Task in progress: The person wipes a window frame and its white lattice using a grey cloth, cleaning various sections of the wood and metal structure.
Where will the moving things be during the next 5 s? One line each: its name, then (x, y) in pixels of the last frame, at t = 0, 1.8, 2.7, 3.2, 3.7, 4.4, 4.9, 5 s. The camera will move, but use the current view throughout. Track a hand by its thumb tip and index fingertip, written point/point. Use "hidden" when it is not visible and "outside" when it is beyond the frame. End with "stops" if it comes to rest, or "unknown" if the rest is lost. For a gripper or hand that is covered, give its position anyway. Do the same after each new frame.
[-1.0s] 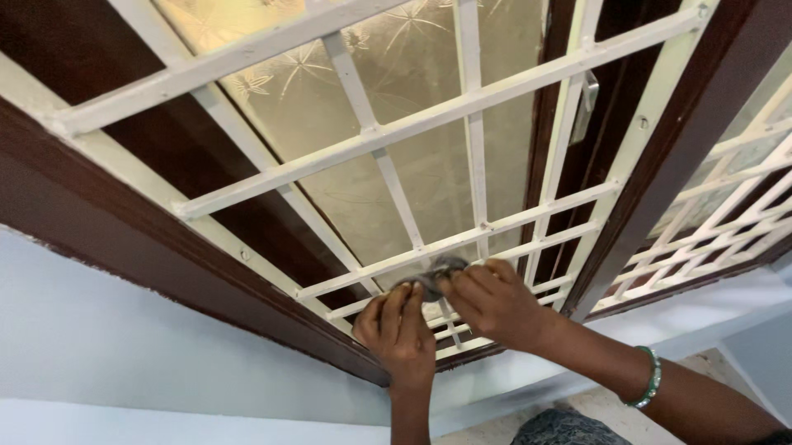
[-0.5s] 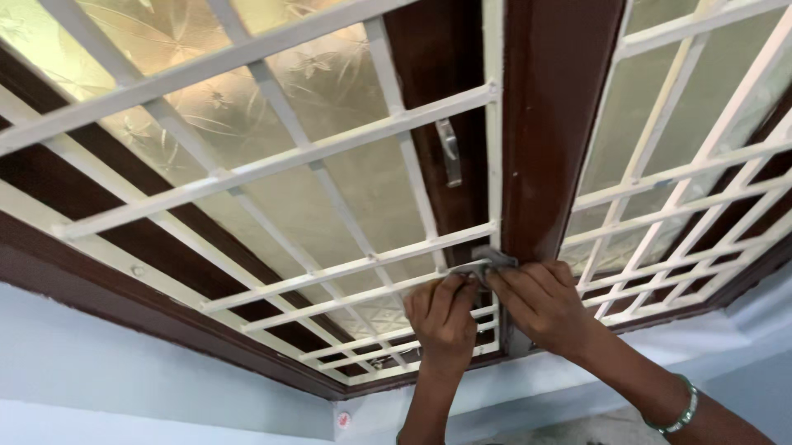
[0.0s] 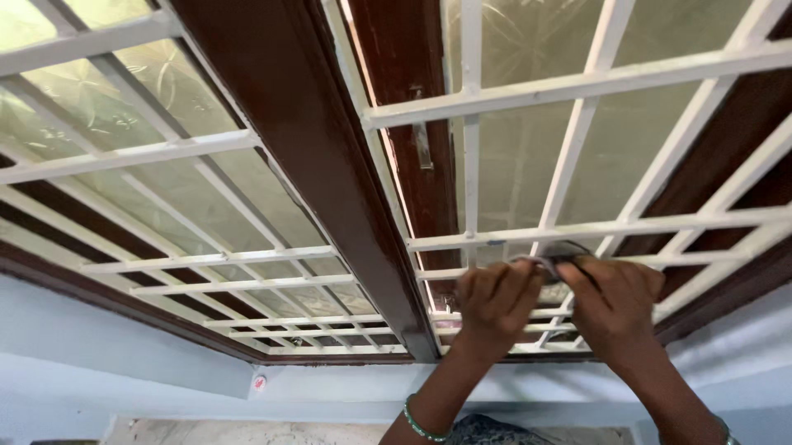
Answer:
grey cloth: (553, 261) (462, 311) (275, 310) (233, 288) (387, 298) (509, 295) (649, 305) (636, 320)
left hand: (541, 281)/(543, 268) (445, 321)/(423, 303) (254, 320)/(240, 305) (211, 301)/(206, 294) (363, 302)/(366, 296) (484, 309)/(491, 295) (596, 337)/(608, 323) (581, 352)/(592, 336)

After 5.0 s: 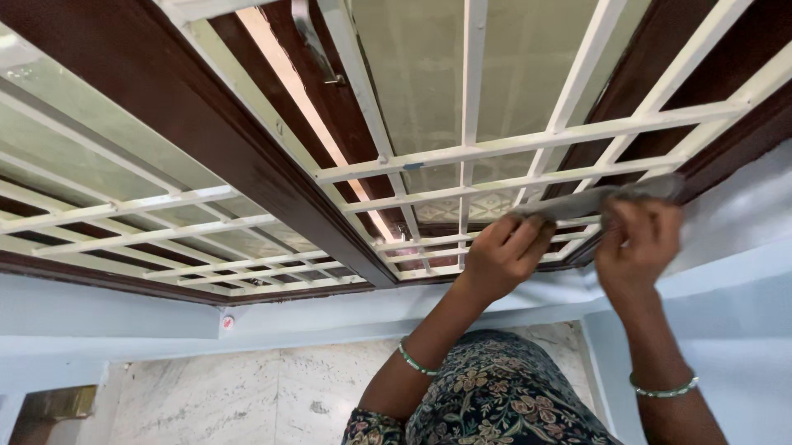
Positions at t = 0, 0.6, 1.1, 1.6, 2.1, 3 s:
grey cloth: (594, 200) (456, 249) (434, 244) (532, 239) (471, 247) (421, 248)
left hand: (537, 238)/(547, 219) (426, 274)/(433, 254) (421, 255)/(420, 253) (505, 256)/(507, 251) (446, 266)/(449, 255) (415, 258)/(414, 256)
right hand: (605, 210)/(602, 204) (478, 256)/(476, 246) (456, 261)/(454, 245) (555, 243)/(553, 233) (496, 249)/(491, 242) (446, 256)/(443, 247)

